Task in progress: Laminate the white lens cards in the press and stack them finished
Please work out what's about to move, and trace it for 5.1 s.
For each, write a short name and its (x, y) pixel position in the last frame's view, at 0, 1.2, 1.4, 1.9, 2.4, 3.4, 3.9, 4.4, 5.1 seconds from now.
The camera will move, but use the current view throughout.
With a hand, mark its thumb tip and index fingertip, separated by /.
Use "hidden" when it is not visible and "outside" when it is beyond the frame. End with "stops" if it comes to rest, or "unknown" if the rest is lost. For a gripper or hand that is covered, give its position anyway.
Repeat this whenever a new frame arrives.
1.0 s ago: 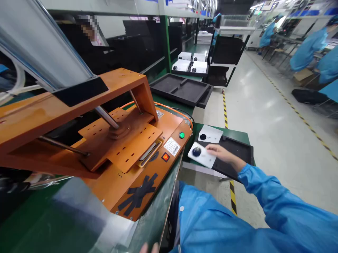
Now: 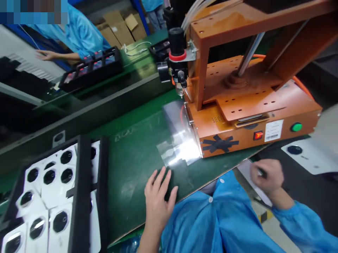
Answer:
white lens card: (14, 242) (14, 242) (14, 242) (14, 242) (14, 242) (127, 195) (169, 178) (171, 173) (171, 173)
small clear protective film: hidden hidden hidden (162, 151) (181, 169) (175, 177) (162, 160) (162, 163) (164, 164)
left hand: (173, 187)/(171, 173) (156, 150)/(156, 147) (156, 150)/(157, 147) (167, 157)/(156, 140) (145, 160)/(129, 147) unknown

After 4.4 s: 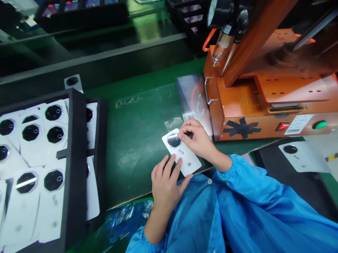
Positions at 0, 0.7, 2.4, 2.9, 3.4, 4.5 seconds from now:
white lens card: hidden hidden hidden hidden outside (229, 112)
white lens card: (181, 152) (181, 152) (184, 149) (313, 160) (308, 122) (277, 99)
left hand: (187, 175)/(182, 160) (189, 173)/(182, 160) (187, 172)/(185, 158) (273, 110)/(249, 103) (302, 78)/(285, 74) (223, 134)/(210, 107)
right hand: (179, 134)/(179, 137) (178, 135)/(179, 138) (204, 167)/(195, 163) outside (330, 145)/(319, 137) (290, 122)/(299, 107)

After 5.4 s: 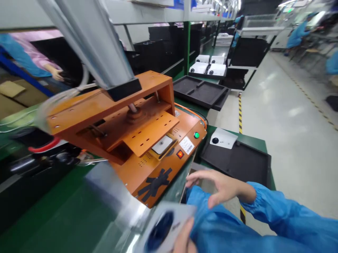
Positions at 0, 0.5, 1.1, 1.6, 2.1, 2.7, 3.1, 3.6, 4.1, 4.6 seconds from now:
white lens card: (202, 158) (223, 143) (220, 139) stops
white lens card: outside outside outside outside outside outside outside outside (10, 214) outside
clear film backing sheet: hidden hidden (120, 234) (118, 233) outside outside hidden hidden hidden hidden
small clear protective film: hidden hidden hidden hidden hidden outside outside (127, 242) (125, 238) (126, 245)
right hand: (207, 210)/(188, 183) (225, 145)/(224, 147) (204, 153)/(204, 149) outside (102, 249)/outside outside outside (136, 238)/(141, 242) (131, 234)/(140, 236) (131, 235)/(139, 236)

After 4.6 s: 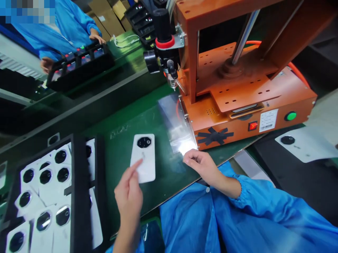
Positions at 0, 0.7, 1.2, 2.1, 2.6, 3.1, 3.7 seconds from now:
white lens card: (144, 157) (161, 173) (160, 173) (161, 172) (158, 173) (208, 188) outside
small clear protective film: (178, 162) (155, 161) (155, 161) (156, 161) hidden hidden hidden
left hand: (136, 173)/(139, 162) (176, 189)/(167, 178) (176, 189)/(167, 178) (176, 189)/(167, 177) (174, 191)/(166, 179) (179, 157)/(178, 148) (223, 121)/(207, 114)
right hand: (184, 159)/(187, 164) (159, 152)/(160, 155) (157, 156)/(159, 160) (157, 156)/(160, 155) (175, 183)/(163, 179) (230, 197)/(214, 187) outside/(336, 189)

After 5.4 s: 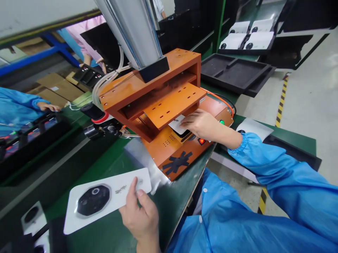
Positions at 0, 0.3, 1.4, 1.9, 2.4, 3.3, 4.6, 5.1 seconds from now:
white lens card: (108, 199) (117, 191) (207, 198) (250, 133) (236, 136) stops
white lens card: (178, 125) (180, 127) (188, 131) (188, 131) hidden hidden hidden hidden
small clear protective film: hidden hidden hidden hidden hidden hidden (153, 224) (153, 216)
left hand: (142, 192)/(133, 179) (154, 183)/(137, 174) unknown
right hand: (186, 127)/(180, 129) (184, 134)/(182, 130) (223, 205)/(210, 185) (251, 137)/(250, 136) (239, 137)/(240, 131) (183, 194)/(178, 195) (162, 225)/(160, 223) (164, 209)/(157, 212)

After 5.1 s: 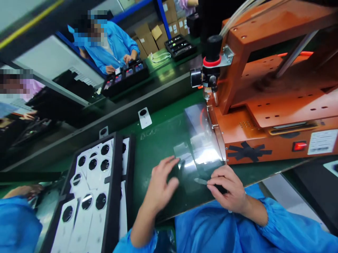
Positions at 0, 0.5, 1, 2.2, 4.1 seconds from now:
white lens card: (145, 117) (154, 145) (163, 172) (160, 181) (289, 200)
small clear protective film: (201, 181) (200, 179) (196, 180) (161, 169) hidden
right hand: (210, 183)/(208, 182) (212, 185)/(209, 184) (205, 182)/(203, 182) (163, 163)/(165, 167) (279, 214)/(253, 195)

